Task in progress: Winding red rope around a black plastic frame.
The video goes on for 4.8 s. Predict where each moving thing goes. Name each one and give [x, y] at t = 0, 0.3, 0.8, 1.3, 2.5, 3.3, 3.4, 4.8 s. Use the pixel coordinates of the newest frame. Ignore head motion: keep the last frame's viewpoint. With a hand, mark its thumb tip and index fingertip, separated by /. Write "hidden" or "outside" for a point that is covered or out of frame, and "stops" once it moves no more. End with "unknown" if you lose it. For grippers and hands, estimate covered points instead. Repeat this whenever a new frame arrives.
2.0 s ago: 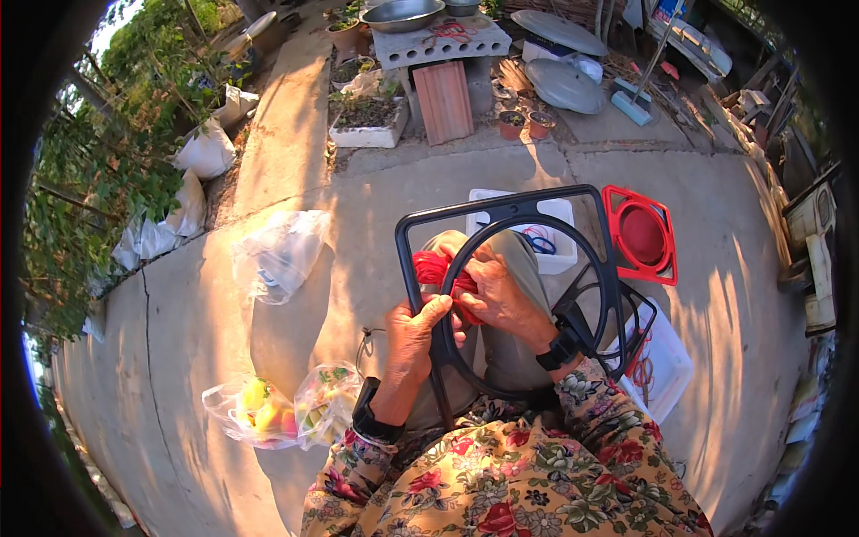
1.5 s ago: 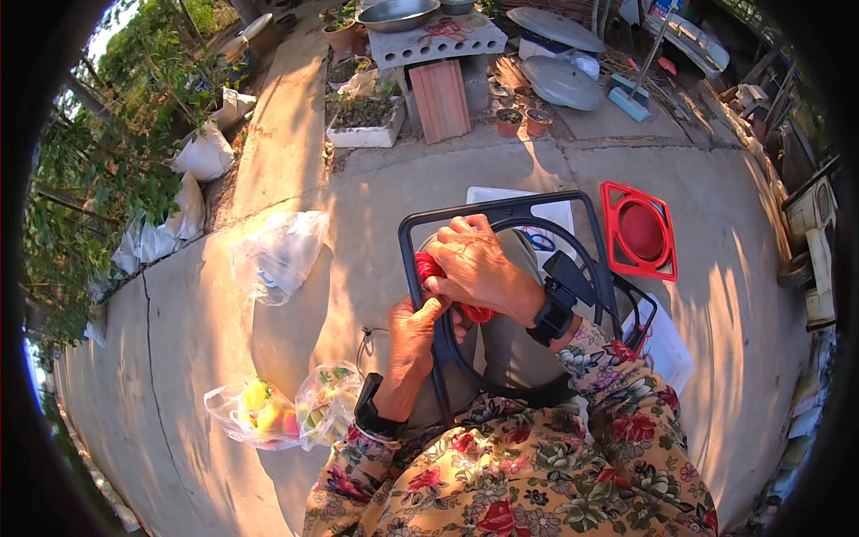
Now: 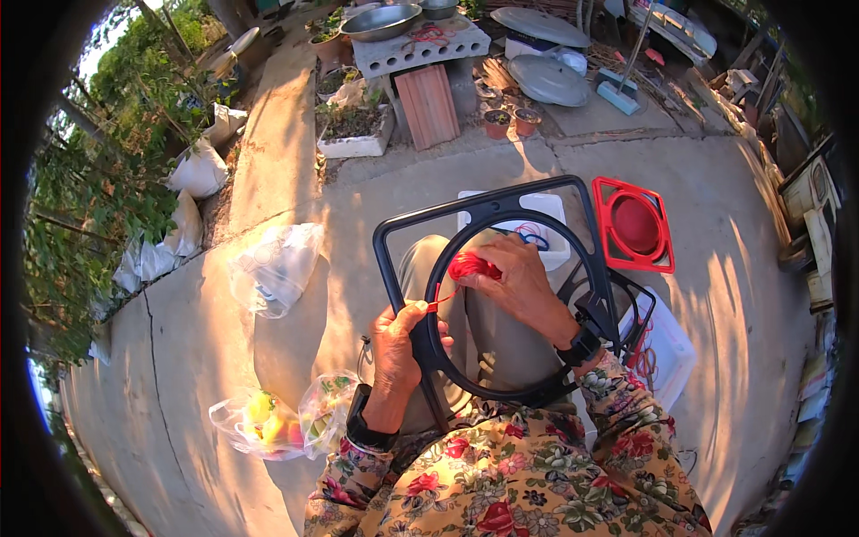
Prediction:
black plastic frame with inner ring: [507, 301] [502, 300] [505, 295] [556, 297] [574, 312] [579, 303] [578, 303] [531, 304]
bundle of red rope: [472, 267] [424, 276] [425, 276] [479, 251] hidden [544, 261] [542, 258] [594, 317]
left hand: [422, 303]/[427, 306] [424, 303]/[427, 306] [420, 293]/[422, 295] [434, 326]/[449, 298] [500, 301]/[504, 283] [506, 295]/[507, 286] [506, 295]/[507, 286] [440, 289]/[451, 297]
right hand: [473, 282]/[476, 259] [430, 295]/[429, 268] [446, 293]/[450, 265] [420, 256]/[430, 239] [484, 262]/[481, 216] [562, 271]/[534, 218] [560, 268]/[533, 216] [606, 275]/[588, 268]

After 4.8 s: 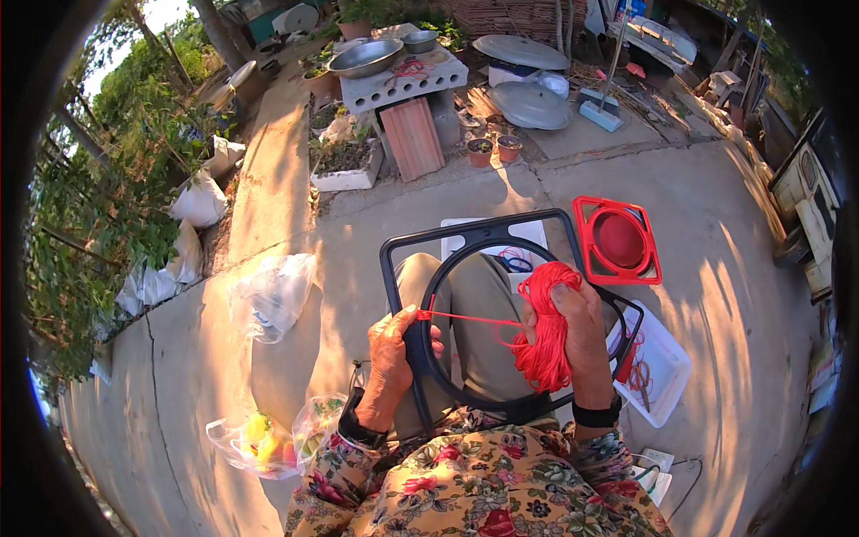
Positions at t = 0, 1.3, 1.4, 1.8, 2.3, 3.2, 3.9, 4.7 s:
bundle of red rope: [546, 325] [580, 309] [591, 304] [640, 285] [448, 282] [440, 293] [417, 279] [467, 400]
right hand: [554, 284]/[539, 279] [627, 291]/[604, 273] [642, 287]/[620, 269] [675, 268]/[658, 254] [446, 297]/[452, 260] [461, 281]/[464, 264] [411, 289]/[419, 262] [494, 386]/[438, 352]

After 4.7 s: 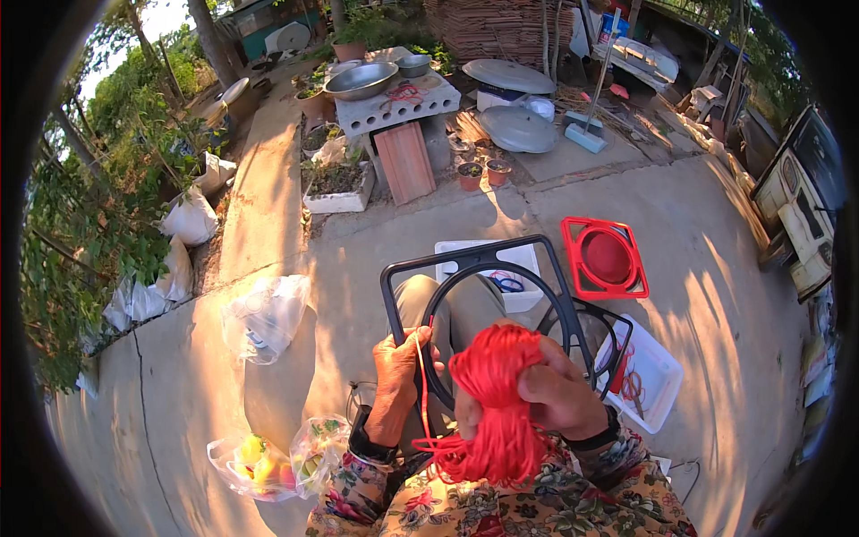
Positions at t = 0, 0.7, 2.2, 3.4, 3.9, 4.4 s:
black plastic frame with inner ring: [489, 336] [499, 332] [496, 334] [507, 338] [490, 337] [497, 331]
bundle of red rope: [497, 400] [622, 351] [439, 314] [409, 325] [622, 391] [602, 342]
right hand: [524, 384]/[465, 360] [629, 321]/[621, 311] [471, 311]/[473, 293] [412, 358]/[412, 307] [660, 356]/[629, 367] [603, 321]/[600, 311]

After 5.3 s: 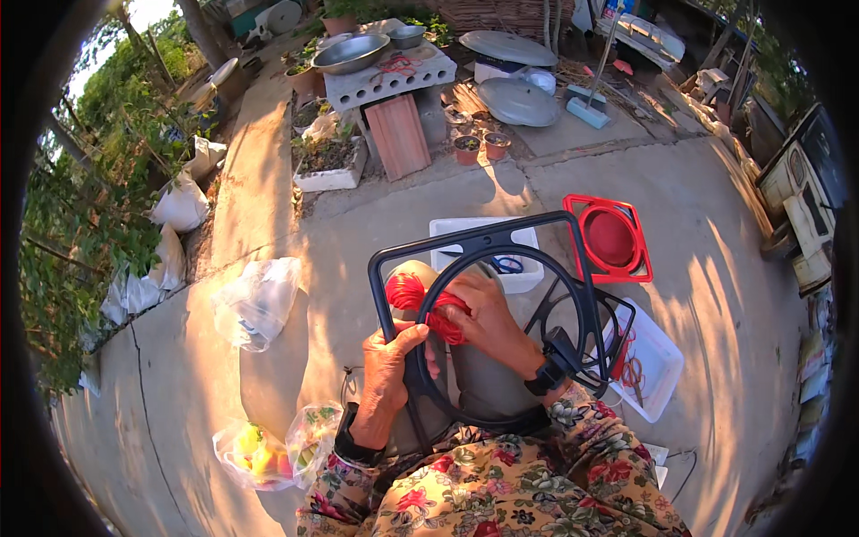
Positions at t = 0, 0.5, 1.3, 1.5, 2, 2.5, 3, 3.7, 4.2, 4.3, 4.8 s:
black plastic frame with inner ring: [494, 326] [498, 336] [491, 338] [489, 343] [476, 332] [493, 328] [491, 331] [493, 337] [486, 337] [485, 335] [491, 330]
bundle of red rope: [429, 305] [435, 310] [405, 294] [383, 354] [606, 379] [458, 297] [441, 301] [412, 301] [495, 363] [568, 392] [580, 365]
left hand: [424, 326]/[419, 327] [433, 323]/[428, 324] [419, 328]/[418, 329] [408, 327]/[412, 324] [397, 328]/[400, 330] [413, 326]/[417, 328] [426, 320]/[425, 324] [426, 323]/[422, 329] [411, 316]/[415, 314] [416, 320]/[416, 321] [405, 317]/[415, 325]
right hand: [450, 316]/[443, 292] [441, 301]/[443, 276] [404, 303]/[409, 269] [413, 354]/[402, 301] [627, 354]/[614, 334] [460, 308]/[461, 280] [466, 307]/[471, 282] [418, 302]/[420, 276] [536, 352]/[503, 291] [603, 368]/[559, 315] [589, 340]/[582, 329]

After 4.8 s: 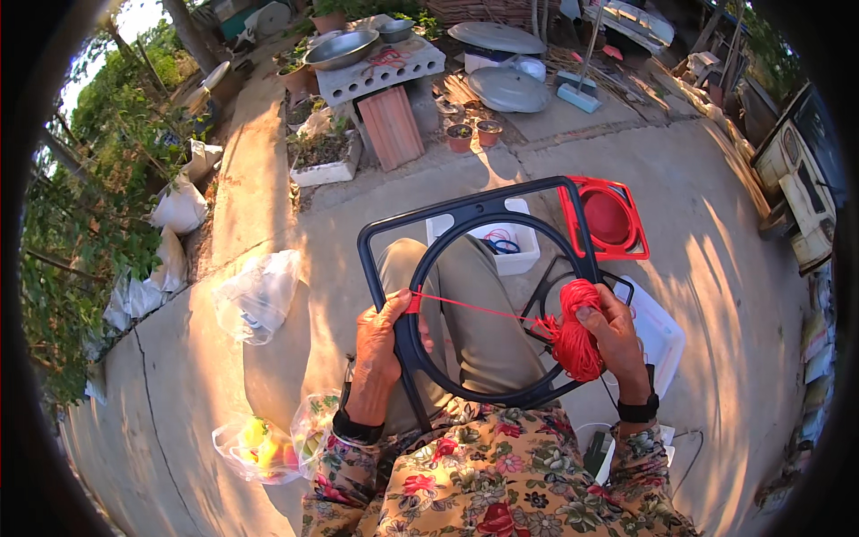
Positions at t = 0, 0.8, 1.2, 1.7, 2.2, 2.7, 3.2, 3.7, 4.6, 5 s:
black plastic frame with inner ring: [486, 299] [473, 298] [474, 298] [461, 298] [454, 297] [476, 286] [479, 290] [478, 293] [489, 296] [484, 297]
bundle of red rope: [577, 330] [587, 328] [583, 321] [581, 308] [575, 314] [509, 309] [432, 299] [457, 299] [465, 301] [443, 299]
left hand: [401, 290]/[411, 298] [393, 295]/[397, 300] [399, 295]/[403, 301] [386, 302]/[389, 304] [381, 304]/[384, 305] [393, 306]/[397, 306] [397, 302]/[400, 308] [406, 300]/[412, 302] [418, 293]/[420, 302] [414, 293]/[418, 300]
right hand: [583, 304]/[576, 295] [599, 307]/[580, 293] [607, 298]/[577, 282] [609, 308]/[590, 266] [603, 317]/[580, 278] [498, 292]/[482, 278] [418, 328]/[414, 280] [432, 306]/[429, 285] [436, 304]/[439, 296] [428, 314]/[440, 287]

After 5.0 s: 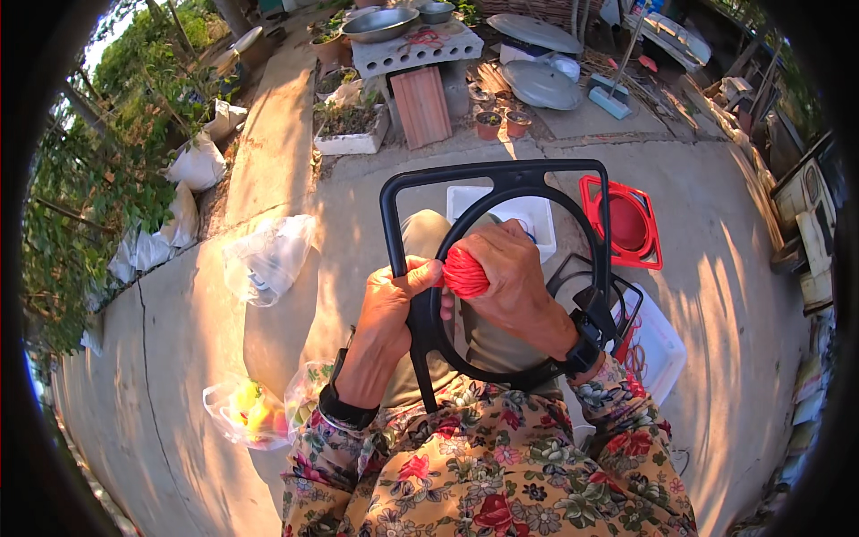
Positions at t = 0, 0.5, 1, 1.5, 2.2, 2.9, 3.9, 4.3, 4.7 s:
bundle of red rope: [466, 271] [469, 264] [467, 254] [536, 286] [430, 237] [437, 257] [570, 325] [565, 330] [559, 286]
right hand: [448, 286]/[465, 259] [445, 277]/[463, 251] [445, 267]/[460, 245] [542, 254]/[537, 253] [440, 261]/[435, 226] [417, 253]/[441, 236] [580, 306]/[562, 290] [574, 311]/[558, 300] [550, 271]/[556, 267]

